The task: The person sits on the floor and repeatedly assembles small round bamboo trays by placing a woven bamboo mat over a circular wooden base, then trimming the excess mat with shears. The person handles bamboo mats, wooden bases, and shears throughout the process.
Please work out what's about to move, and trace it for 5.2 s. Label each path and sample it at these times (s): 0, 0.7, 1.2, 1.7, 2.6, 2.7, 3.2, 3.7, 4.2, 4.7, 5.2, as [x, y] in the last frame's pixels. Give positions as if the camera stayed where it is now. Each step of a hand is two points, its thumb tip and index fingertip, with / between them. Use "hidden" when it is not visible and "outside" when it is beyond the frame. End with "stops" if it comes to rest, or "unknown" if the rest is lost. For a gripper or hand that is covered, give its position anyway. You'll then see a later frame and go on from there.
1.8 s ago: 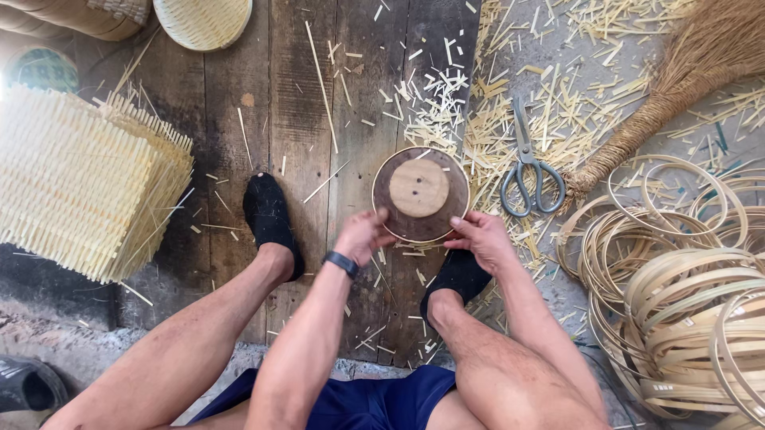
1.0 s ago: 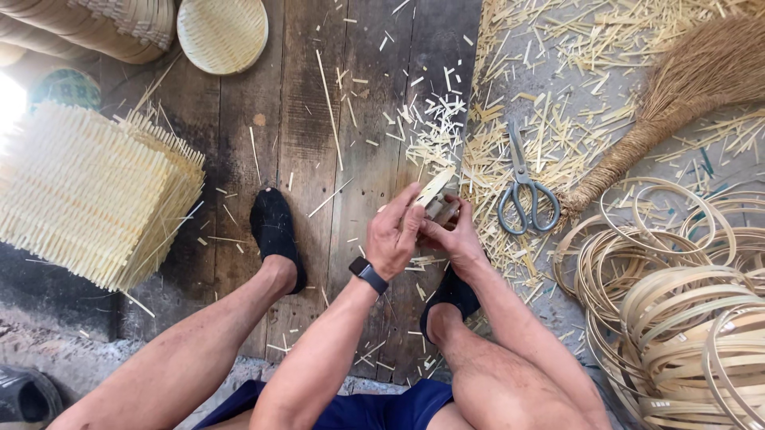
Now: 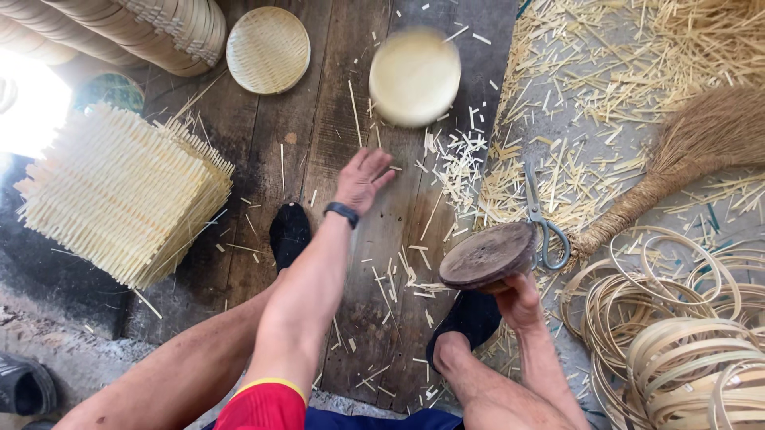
round wooden base with knob: [488, 256] [420, 227] [422, 231] hidden hidden hidden hidden hidden hidden hidden hidden
woven bamboo mat: [110, 193] [110, 193] [108, 167] [423, 220] stops
thin bamboo hoop: hidden hidden hidden [662, 265] [692, 252] [688, 247] [557, 294] [436, 392] [418, 255] [413, 305] [423, 282]
left hand: [376, 156]/[366, 150] [248, 188]/[190, 152] [146, 174]/[149, 173] [406, 283]/[421, 263] [365, 203]/[338, 185] [363, 190]/[332, 168] [470, 194]/[483, 189] [435, 186]/[429, 248] [366, 179]/[391, 186] [430, 258]/[447, 243] [401, 194]/[398, 218]
right hand: [509, 274]/[498, 248] [448, 248]/[446, 237] [449, 250]/[444, 240] [458, 241]/[463, 232] [629, 258]/[638, 257] [640, 252]/[644, 251] [597, 229]/[609, 201] [450, 254]/[440, 247] [548, 193]/[514, 211] [525, 224]/[508, 245] [510, 214]/[496, 240]

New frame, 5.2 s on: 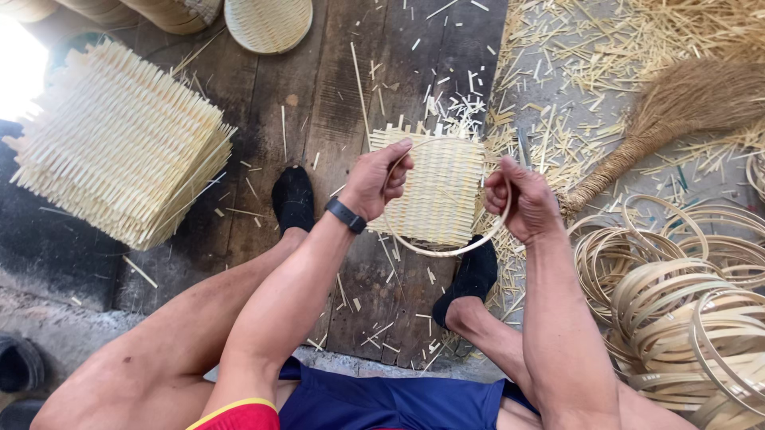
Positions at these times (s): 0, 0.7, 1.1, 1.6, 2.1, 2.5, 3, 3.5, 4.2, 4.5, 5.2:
woven bamboo mat: [428, 186] [428, 186] [428, 186] [428, 186] [428, 186] [428, 186] [434, 172] [434, 170] [427, 173] [422, 178] [418, 192]
thin bamboo hoop: [446, 196] [446, 197] [432, 173] [431, 177] [430, 180] [429, 182] [434, 173] [433, 171] [432, 160] [427, 167] [422, 186]
left hand: [405, 145]/[402, 167] [391, 144]/[385, 167] [376, 151]/[376, 152] [380, 172]/[374, 163] [383, 174]/[377, 168] [381, 178]/[376, 171] [432, 144]/[432, 136] [429, 140]/[428, 135] [421, 140]/[420, 141] [418, 145]/[410, 136] [384, 166]/[380, 176]
right hand: [506, 158]/[493, 183] [489, 153]/[502, 181] [473, 178]/[475, 172] [468, 188]/[475, 183] [467, 188]/[473, 182] [467, 189]/[473, 184] [419, 218]/[416, 234] [418, 223]/[414, 235] [440, 135]/[439, 135] [439, 135]/[434, 134] [399, 146]/[412, 149]

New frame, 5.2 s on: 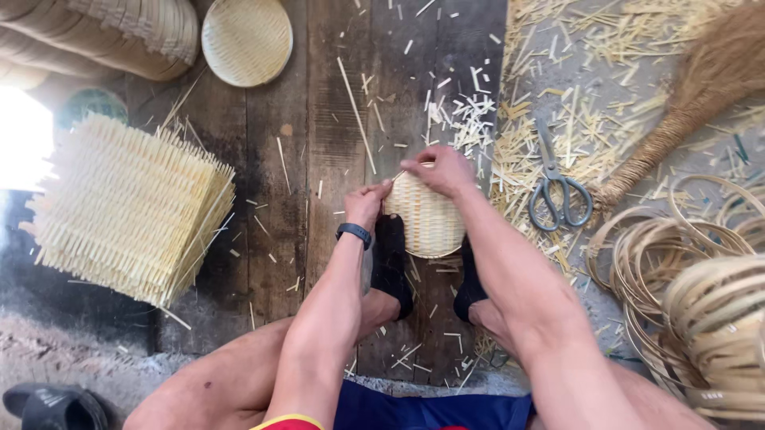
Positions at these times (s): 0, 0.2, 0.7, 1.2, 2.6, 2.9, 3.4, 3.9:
round wooden base with knob: hidden hidden [431, 201] [437, 183] [439, 204] [435, 195] [440, 203] [428, 195]
woven bamboo mat: [426, 213] [428, 207] [435, 208] [436, 180] [435, 200] [430, 189] [437, 197] [428, 193]
thin bamboo hoop: [426, 213] [428, 207] [432, 195] [437, 183] [435, 204] [431, 195] [437, 203] [426, 195]
gray metal shears: [552, 178] [552, 178] [545, 181] [550, 199] [489, 187] [487, 183] [482, 177] [498, 185]
left hand: [390, 181]/[388, 190] [426, 184]/[409, 155] [408, 253]/[426, 242] [459, 211]/[444, 161] [430, 235]/[456, 178] [442, 219]/[434, 172] [429, 228]/[451, 191] [449, 212]/[414, 166]
right hand: [399, 164]/[416, 161] [519, 143]/[527, 135] [541, 216]/[564, 197] [532, 219]/[550, 222] [518, 194]/[525, 191] [502, 203]/[525, 183] [510, 189]/[518, 180] [509, 205]/[533, 184]

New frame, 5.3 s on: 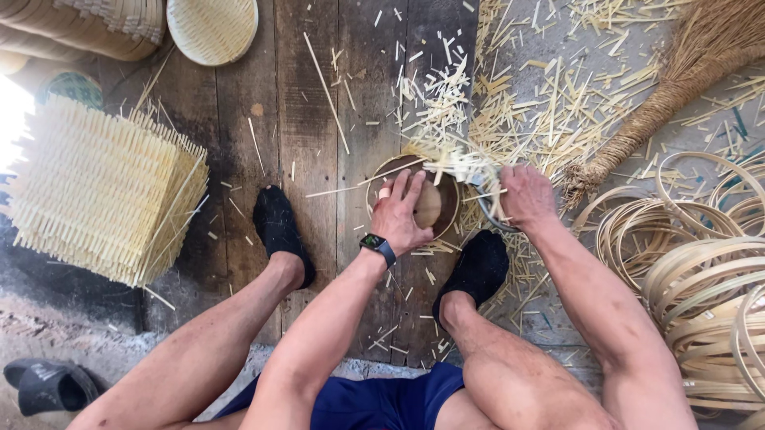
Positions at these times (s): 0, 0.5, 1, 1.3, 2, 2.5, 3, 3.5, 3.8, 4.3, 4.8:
round wooden base with knob: [416, 201] [415, 204] [415, 207] [418, 209] [427, 213] [422, 211] [418, 210] [439, 207] [444, 219] [494, 235] [427, 197]
woven bamboo mat: [414, 199] [413, 204] [413, 207] [418, 208] [427, 212] [422, 211] [418, 210] [431, 191] [412, 199] [387, 166] hidden
thin bamboo hoop: [414, 201] [413, 204] [413, 207] [418, 208] [427, 212] [422, 211] [418, 210] [432, 192] [412, 199] [387, 166] hidden
gray metal shears: [484, 183] [491, 181] [484, 185] [545, 153] [546, 160] stops
left hand: [425, 235]/[421, 175] [419, 242]/[433, 185] [400, 246]/[441, 207] [422, 180]/[407, 158] [421, 162]/[414, 155] [383, 198]/[376, 195] [391, 226]/[398, 228] [416, 207]/[411, 183] [381, 185]/[383, 185] [357, 182]/[355, 175] [397, 182]/[395, 174]
right hand: [510, 192]/[516, 187] [505, 200]/[525, 191] [501, 196]/[513, 191] [532, 190]/[562, 168] [466, 203]/[473, 201] [463, 221]/[465, 220] [450, 231]/[453, 235] [426, 224]/[458, 191] [455, 235]/[451, 202] [518, 250]/[506, 224] [473, 204]/[451, 199]

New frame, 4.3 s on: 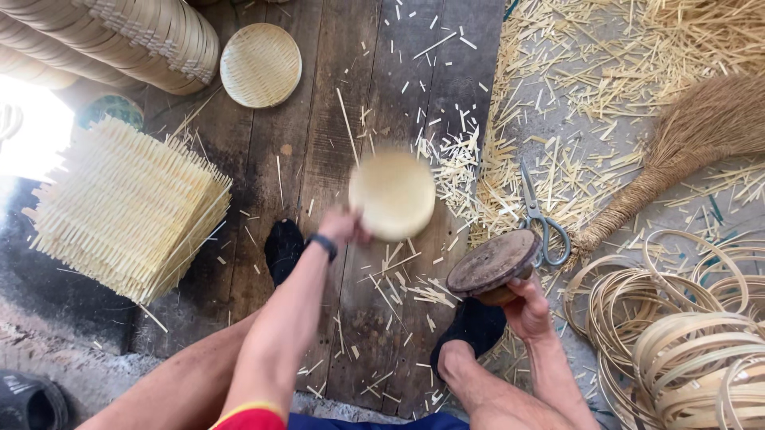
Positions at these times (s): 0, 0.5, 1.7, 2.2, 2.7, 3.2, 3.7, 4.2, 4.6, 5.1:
round wooden base with knob: [493, 263] [430, 225] hidden hidden hidden hidden hidden hidden hidden hidden
woven bamboo mat: [119, 207] [119, 207] [422, 215] stops
thin bamboo hoop: [691, 268] [691, 268] [691, 268] [691, 268] [711, 243] [752, 335] [614, 307] [491, 257] [475, 268] [460, 300]
left hand: [363, 207]/[361, 200] [403, 209]/[400, 202] [413, 273]/[426, 253] [382, 219]/[377, 210] [365, 202]/[333, 177] [502, 221]/[491, 218] [447, 176]/[441, 221] [428, 185]/[419, 205] [418, 181]/[403, 205] [419, 187]/[418, 211]
right hand: [514, 278]/[503, 254] [474, 233]/[453, 228] [460, 234]/[464, 225] [457, 239]/[469, 227] [675, 262]/[685, 261] [519, 225]/[525, 216] [469, 215]/[478, 206] [519, 210]/[501, 226] [515, 210]/[496, 231] [515, 225]/[500, 245]

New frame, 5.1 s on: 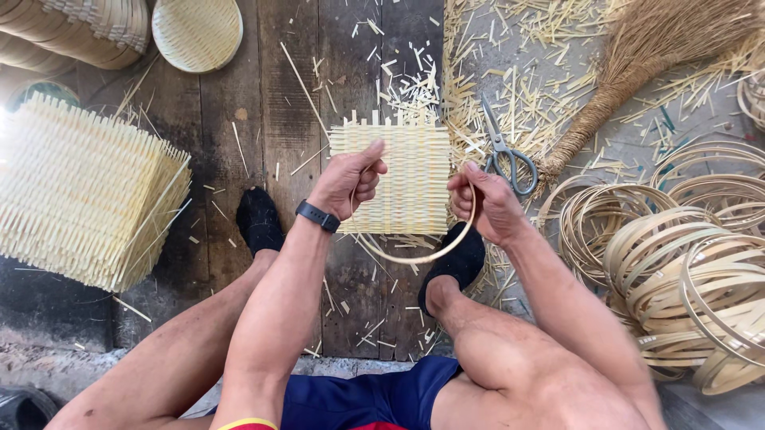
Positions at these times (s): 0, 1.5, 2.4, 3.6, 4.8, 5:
woven bamboo mat: [391, 179] [391, 179] [391, 179] [407, 148] [383, 172] [393, 171]
thin bamboo hoop: [414, 209] [382, 180] [393, 182] hidden [383, 172] [395, 171]
left hand: [374, 143]/[377, 167] [332, 168]/[332, 163] [351, 182]/[347, 175] [381, 125]/[383, 113] [371, 121]/[366, 126] [394, 148]/[388, 139]
right hand: [470, 165]/[459, 188] [430, 175]/[434, 165] [436, 171]/[440, 164] [371, 216]/[367, 160] [425, 110]/[430, 118] [518, 128]/[530, 129]

